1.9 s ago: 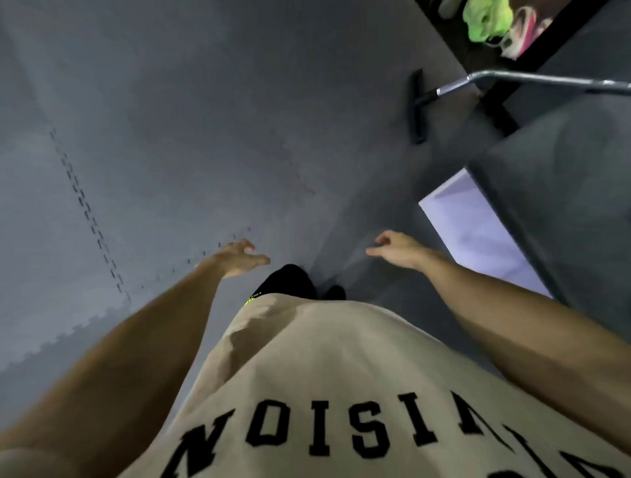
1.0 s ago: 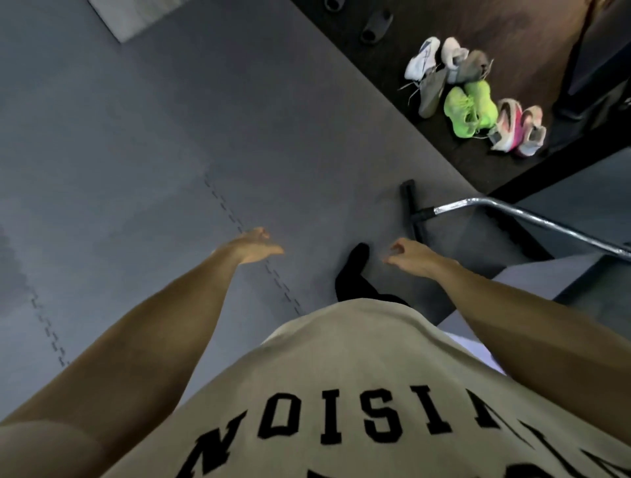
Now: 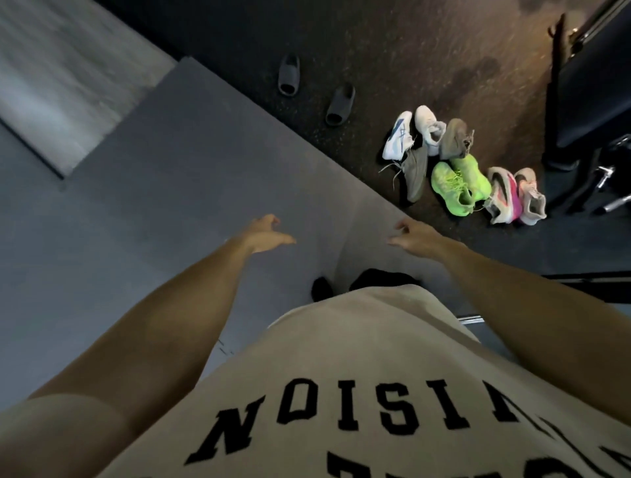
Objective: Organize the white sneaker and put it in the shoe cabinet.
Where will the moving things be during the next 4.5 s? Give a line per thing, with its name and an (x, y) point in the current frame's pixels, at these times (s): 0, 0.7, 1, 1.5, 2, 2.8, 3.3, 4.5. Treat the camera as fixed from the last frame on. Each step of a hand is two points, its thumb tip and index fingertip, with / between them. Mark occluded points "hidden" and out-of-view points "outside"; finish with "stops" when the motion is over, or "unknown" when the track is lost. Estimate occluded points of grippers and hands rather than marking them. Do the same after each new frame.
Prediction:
white sneaker with blue stripes: (397, 137) (397, 137) (397, 137) (397, 137) (397, 137) (395, 141) (386, 132) (359, 105)
white sneaker with blue stripes: (429, 129) (429, 129) (429, 129) (429, 129) (429, 129) (428, 128) (425, 125) (373, 113)
left hand: (297, 236)/(279, 221) (326, 84)/(314, 78) (343, 47)/(338, 43) (378, 55)/(377, 52) (393, 119)/(398, 112) (400, 155)/(407, 150) (379, 145)/(384, 140) (347, 117)/(350, 113)
right hand: (383, 235)/(396, 226) (401, 94)/(410, 98) (413, 66)/(424, 76) (430, 67)/(441, 78) (428, 116)/(437, 118) (428, 145)/(430, 143) (425, 138)/(425, 136) (359, 114)/(364, 114)

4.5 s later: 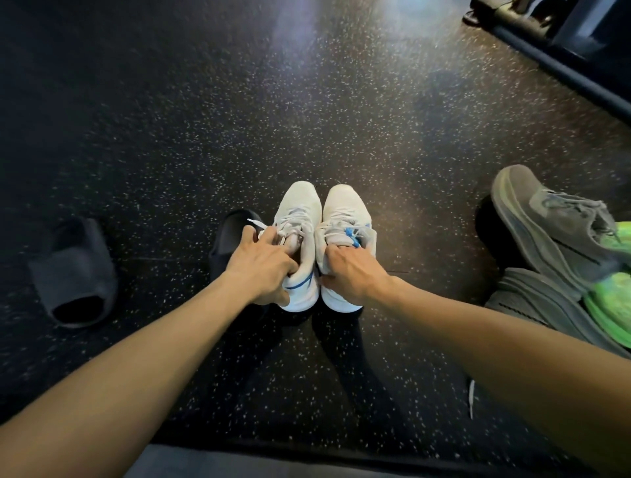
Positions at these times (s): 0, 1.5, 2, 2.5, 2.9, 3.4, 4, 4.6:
white sneaker with blue stripes: (297, 244) (290, 228) stops
white sneaker with blue stripes: (344, 244) (341, 228) stops
gray sneaker: (552, 229) (552, 229) (552, 229) (533, 228) (538, 228) (524, 227) (460, 218) (423, 254)
gray sneaker: (542, 307) (542, 307) (542, 307) (542, 307) (570, 348) (574, 350) (599, 338) (520, 322)
left hand: (290, 296)/(288, 279) (474, 324)/(455, 302) (552, 271)/(537, 261) (619, 245)/(575, 208) (626, 242)/(580, 212) (585, 226)/(560, 198) (477, 206)/(484, 185) (424, 248)/(431, 230)
right hand: (317, 270)/(329, 261) (616, 219)/outside outside (594, 310)/(612, 309) (583, 329)/(601, 324) (527, 325)/(579, 307) (549, 319)/(552, 297) (500, 326)/(503, 327)

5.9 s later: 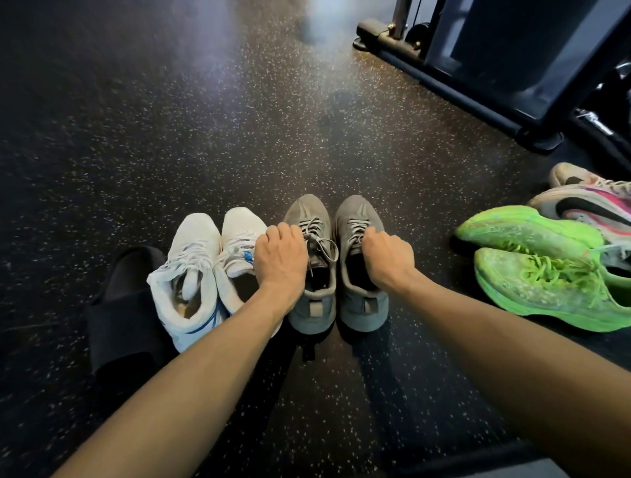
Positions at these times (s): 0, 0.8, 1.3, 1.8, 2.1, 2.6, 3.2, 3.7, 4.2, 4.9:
gray sneaker: (311, 263) (333, 225) stops
gray sneaker: (361, 262) (373, 250) stops
neon green sneaker: (552, 288) (552, 288) (552, 288) (552, 288) (552, 288) (532, 288) (467, 282) (393, 263) (392, 259) (393, 273)
neon green sneaker: (528, 233) (528, 233) (528, 233) (528, 233) (519, 234) (513, 230) (519, 228) (473, 252) (466, 262) (469, 273)
left hand: (288, 237)/(293, 232) (375, 218)/(362, 199) (496, 222)/(473, 198) (588, 260)/(550, 234) outside/(565, 291) (615, 284)/(574, 288) (500, 265)/(482, 253) (423, 245)/(404, 235) (409, 227)/(401, 221) (459, 234)/(431, 220)
right hand: (378, 243)/(372, 238) (435, 236)/(461, 204) (630, 208)/outside outside (593, 258)/(584, 241) (585, 246)/(579, 230) (569, 247)/(570, 238) (505, 261)/(508, 271) (490, 274)/(493, 280) (524, 250)/(525, 246)

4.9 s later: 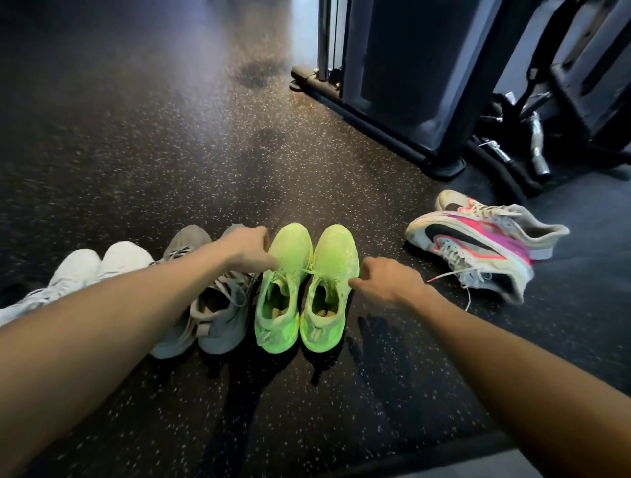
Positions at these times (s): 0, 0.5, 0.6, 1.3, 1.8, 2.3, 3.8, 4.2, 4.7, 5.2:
white and pink sneaker: (503, 219) (503, 219) (503, 219) (503, 219) (501, 220) (493, 221) (398, 214) (394, 251) (395, 282) (387, 298)
white and pink sneaker: (471, 252) (471, 252) (471, 252) (471, 252) (476, 253) (477, 254) (490, 246) (462, 257) (437, 282) (438, 298)
left hand: (281, 265)/(268, 252) (362, 239)/(350, 225) (380, 241)/(368, 226) (471, 224)/(455, 213) (515, 221)/(484, 218) (503, 218)/(485, 215) (385, 198)/(374, 191) (381, 234)/(370, 228) (381, 267)/(376, 262) (379, 284)/(372, 276)
right hand: (348, 278)/(363, 273) (447, 218)/(461, 203) (480, 207)/(495, 194) (530, 248)/(539, 239) (501, 277)/(511, 262) (511, 274)/(508, 257) (526, 268)/(525, 267) (488, 277)/(484, 274) (463, 302)/(460, 299) (454, 320)/(455, 317)

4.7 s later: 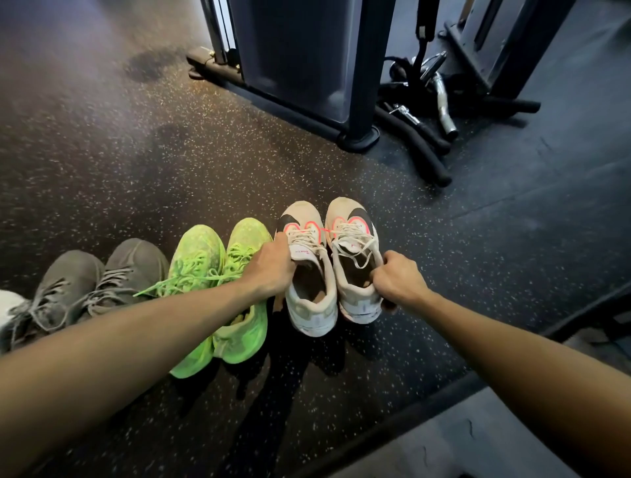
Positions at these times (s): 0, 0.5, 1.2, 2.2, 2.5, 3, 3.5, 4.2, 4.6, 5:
white and pink sneaker: (308, 268) (306, 286) (305, 284) (226, 197) hidden hidden hidden hidden hidden hidden
white and pink sneaker: (353, 259) (357, 275) (356, 275) (424, 213) hidden hidden hidden hidden hidden hidden
left hand: (292, 255)/(286, 251) (295, 273)/(289, 266) (327, 351)/(301, 335) (292, 435)/(239, 364) unknown
right hand: (379, 274)/(377, 272) (374, 294)/(377, 290) (335, 340)/(359, 315) (417, 342)/(427, 304) unknown

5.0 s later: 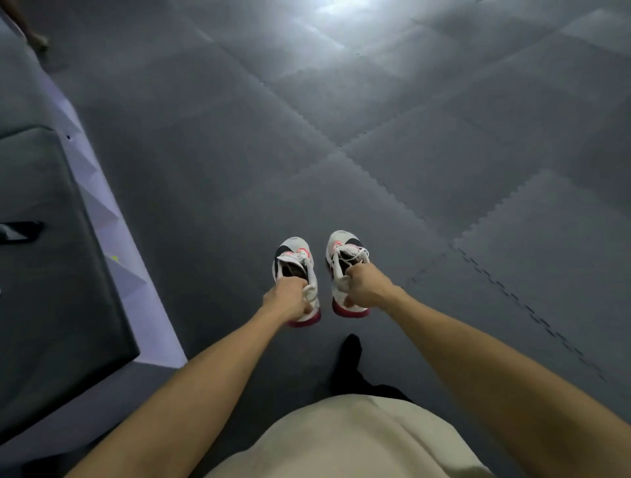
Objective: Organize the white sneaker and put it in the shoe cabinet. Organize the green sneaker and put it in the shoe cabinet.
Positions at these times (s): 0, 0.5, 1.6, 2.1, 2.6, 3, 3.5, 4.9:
white and pink sneaker: (296, 281) (249, 183) (165, 193) (169, 281) (156, 352) (132, 384) (129, 380) (125, 237)
white and pink sneaker: (348, 273) (284, 152) (151, 155) (153, 252) (147, 329) (125, 357) (123, 356) (120, 225)
left hand: (310, 305)/(304, 302) (270, 198)/(266, 197) (185, 179)/(183, 179) (188, 266)/(186, 267) (170, 330)/(167, 335) (149, 358)/(143, 365) (165, 350)/(137, 365) (214, 201)/(215, 230)
right hand: (347, 290)/(352, 291) (293, 176)/(295, 173) (171, 154)/(168, 158) (172, 245)/(169, 245) (164, 322)/(160, 325) (146, 345)/(138, 350) (164, 338)/(136, 349) (197, 193)/(183, 210)

